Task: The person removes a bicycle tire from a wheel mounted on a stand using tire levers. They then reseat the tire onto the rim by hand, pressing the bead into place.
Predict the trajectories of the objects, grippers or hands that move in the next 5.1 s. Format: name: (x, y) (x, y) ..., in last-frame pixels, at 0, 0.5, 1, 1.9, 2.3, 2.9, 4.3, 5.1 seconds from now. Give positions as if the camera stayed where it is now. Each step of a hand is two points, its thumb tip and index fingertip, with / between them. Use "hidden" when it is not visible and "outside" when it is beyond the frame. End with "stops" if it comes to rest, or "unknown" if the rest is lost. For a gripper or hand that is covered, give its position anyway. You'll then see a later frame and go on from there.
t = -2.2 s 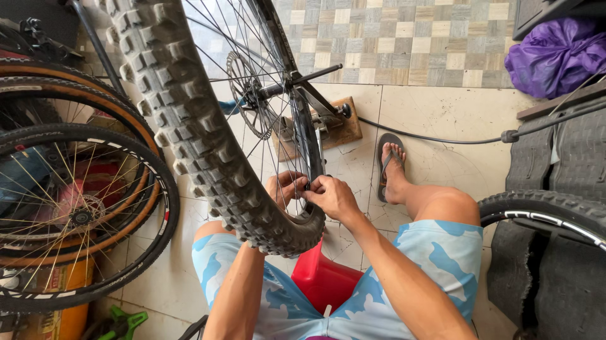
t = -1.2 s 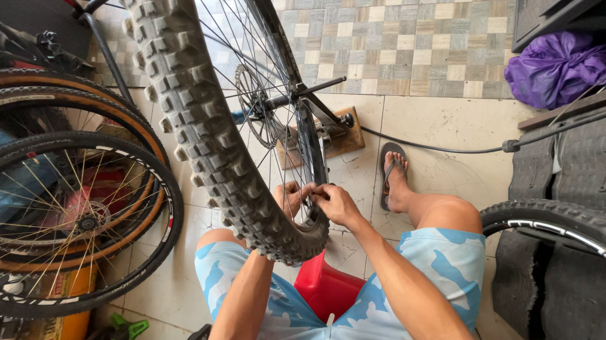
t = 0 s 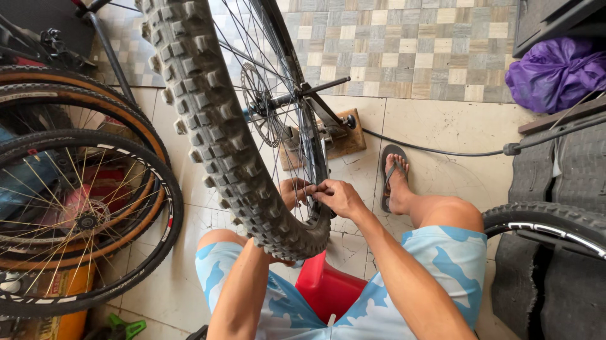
small ring-shaped spoke wrench: (319, 190) (319, 192) (317, 194) (334, 180) (319, 182) (319, 182) (322, 172) (315, 186)
left hand: (312, 184)/(308, 188) (317, 184)/(302, 193) (309, 172)/(303, 171) (315, 175)/(312, 169) (313, 175)/(314, 172) (309, 184)/(312, 182) (308, 176)/(309, 181) (307, 179)/(307, 184)
right hand: (316, 195)/(318, 192) (312, 198)/(321, 190) (312, 196)/(318, 195) (328, 177)/(330, 173) (323, 187)/(317, 183) (315, 193)/(317, 175) (325, 177)/(326, 178) (318, 190)/(322, 189)

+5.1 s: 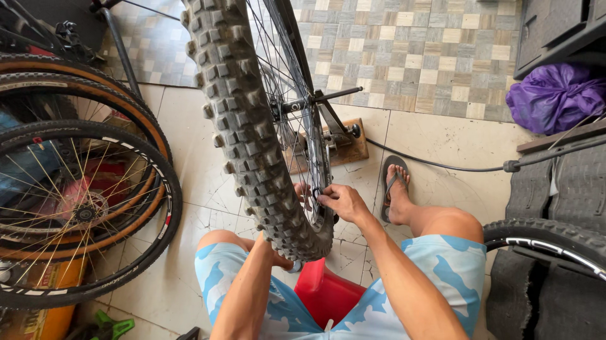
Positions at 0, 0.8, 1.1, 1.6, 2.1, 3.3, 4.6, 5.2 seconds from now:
knobby-tire bicycle wheel with disc rotor: (265, 125) (261, 124) (266, 121) (265, 121) (271, 123) (320, 125) (359, 115) (290, 127)
small ring-shaped spoke wrench: (318, 194) (325, 199) (321, 199) (319, 199) (325, 183) (366, 183) hidden (344, 184)
left hand: (311, 186)/(310, 191) (320, 191)/(309, 202) (319, 190)/(311, 200) (317, 188)/(315, 194) (309, 180)/(315, 185) (328, 186)/(322, 171) (311, 166)/(312, 166) (325, 193)/(323, 192)
right hand: (321, 198)/(325, 197) (319, 206)/(328, 200) (310, 205)/(328, 200) (317, 202)/(324, 201) (325, 184)/(324, 186) (354, 184)/(360, 182) (358, 192)/(363, 189) (345, 187)/(350, 188)

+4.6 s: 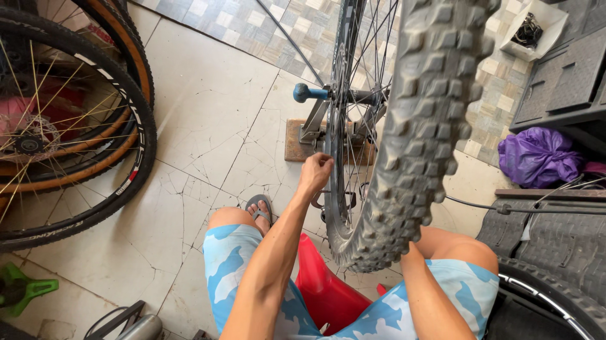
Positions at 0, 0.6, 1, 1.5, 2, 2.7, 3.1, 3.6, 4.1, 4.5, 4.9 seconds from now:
knobby-tire bicycle wheel with disc rotor: (398, 123) (325, 111) (299, 97) (304, 98) (305, 98) (303, 99) (316, 104) (379, 124) (406, 124) stops
small ring-shaped spoke wrench: hidden (362, 186) (343, 192) (345, 193) (346, 197) (351, 199) (348, 199) hidden hidden hidden hidden
left hand: (332, 158)/(330, 157) (340, 189)/(335, 187) (345, 180)/(340, 180) (346, 180)/(341, 180) (345, 188)/(343, 184) (345, 194)/(326, 195) (343, 195)/(334, 189) (347, 183)/(343, 173) (346, 164)/(346, 157) (355, 168)/(361, 160) (371, 159)/(359, 146)
right hand: (370, 197)/(374, 196) (363, 190)/(365, 191) (343, 197)/(347, 198) (339, 199)/(345, 199) (336, 200)/(351, 194) (339, 205)/(351, 200) (339, 201)/(352, 201) (360, 204)/(355, 199) (370, 205)/(366, 196) (387, 197)/(380, 185) (403, 199)/(396, 184)

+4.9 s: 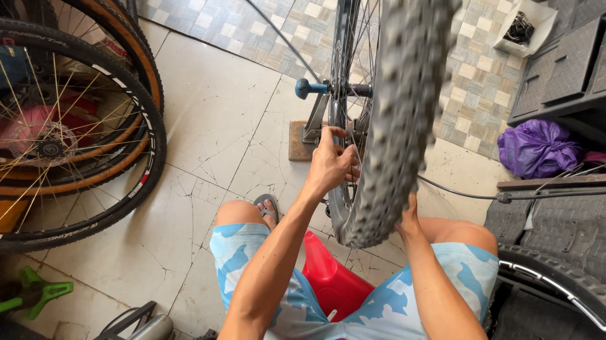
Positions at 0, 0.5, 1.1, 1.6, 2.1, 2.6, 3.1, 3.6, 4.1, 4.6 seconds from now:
knobby-tire bicycle wheel with disc rotor: (386, 111) (390, 108) (384, 108) (387, 107) (388, 106) (386, 114) (384, 115) (381, 112) (377, 116) (373, 114)
small ring-shaped spoke wrench: hidden hidden hidden (409, 197) (433, 219) (430, 222) (430, 223) (435, 226) (447, 240) (466, 248)
left hand: (354, 145)/(344, 134) (342, 120)/(333, 111) (352, 116)/(359, 132) (353, 180)/(352, 194) (347, 174)/(351, 185) (339, 142)/(347, 157) (338, 130)/(353, 147) (346, 130)/(361, 148) (327, 178)/(335, 166) (385, 213)/(318, 169)
right hand: (389, 187)/(383, 173) (390, 189)/(384, 173) (387, 186)/(381, 176) (416, 189)/(413, 181) (441, 217)/(438, 207) (435, 219)/(433, 209) (437, 219)/(434, 210) (444, 222)/(441, 213) (456, 240)/(454, 228) (475, 247)/(473, 236)

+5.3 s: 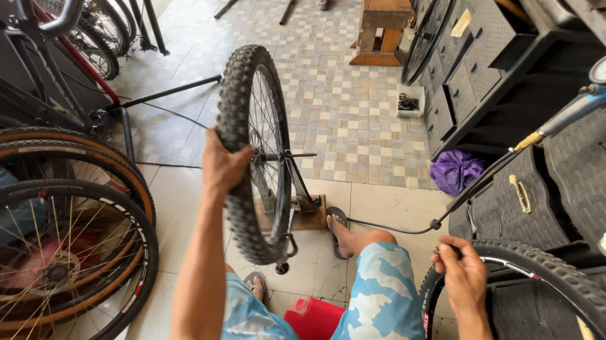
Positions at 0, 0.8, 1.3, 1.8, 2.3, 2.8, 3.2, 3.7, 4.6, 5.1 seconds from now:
knobby-tire bicycle wheel with disc rotor: (256, 156) (219, 137) (215, 129) (210, 120) (205, 143) (166, 53) (325, 124) (363, 185) (392, 177) (431, 169)
small ring-shaped spoke wrench: (438, 250) (334, 211) hidden hidden hidden hidden hidden hidden hidden hidden
blue T-handle hex wrench: (275, 157) (234, 150) (233, 148) (232, 146) (227, 159) (206, 84) (346, 140) (371, 200) (338, 197) (319, 89)
metal truing stand with wooden base: (298, 208) (261, 189) (263, 207) (263, 208) (253, 204) stops
left hand: (247, 148)/(222, 130) (171, 151)/(135, 139) unknown
right hand: (443, 247)/(441, 240) (333, 185)/(336, 198) (296, 200)/(290, 216) (285, 222)/(288, 219) (318, 199)/(318, 196) (358, 181)/(357, 171) (425, 214)/(425, 200) (423, 191)/(428, 182) (395, 171)/(431, 141) (408, 147)/(439, 116)

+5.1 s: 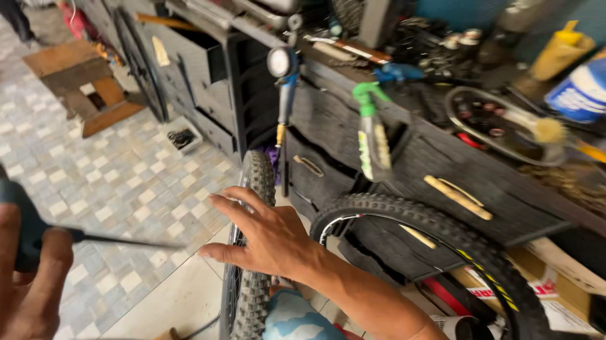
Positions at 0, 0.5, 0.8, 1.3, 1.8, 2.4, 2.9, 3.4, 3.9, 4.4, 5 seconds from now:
knobby-tire bicycle wheel with disc rotor: (251, 250) (300, 245) (278, 210) (273, 207) (226, 251) (199, 262) (189, 259) (182, 252) (176, 250) (177, 268) (169, 260)
blue T-handle hex wrench: (71, 235) (472, 177) outside outside hidden hidden hidden hidden hidden hidden hidden
left hand: (58, 251)/(71, 236) (301, 221)/(254, 181) (286, 248)/(254, 211) (276, 249)/(248, 218) (213, 270)/(182, 260) (171, 295)/(146, 296) (161, 280)/(137, 284) (152, 264)/(134, 274) (160, 260)/(142, 270) (137, 319)/(114, 318) outside/(65, 320)
right hand: (213, 251)/(224, 194) (512, 211)/(541, 203) outside outside (434, 210)/(437, 202) (174, 286)/(154, 266) (166, 263)/(162, 248) (161, 244)/(159, 232) (164, 239)/(165, 227) (202, 257)/(170, 214) (180, 205)/(171, 192)

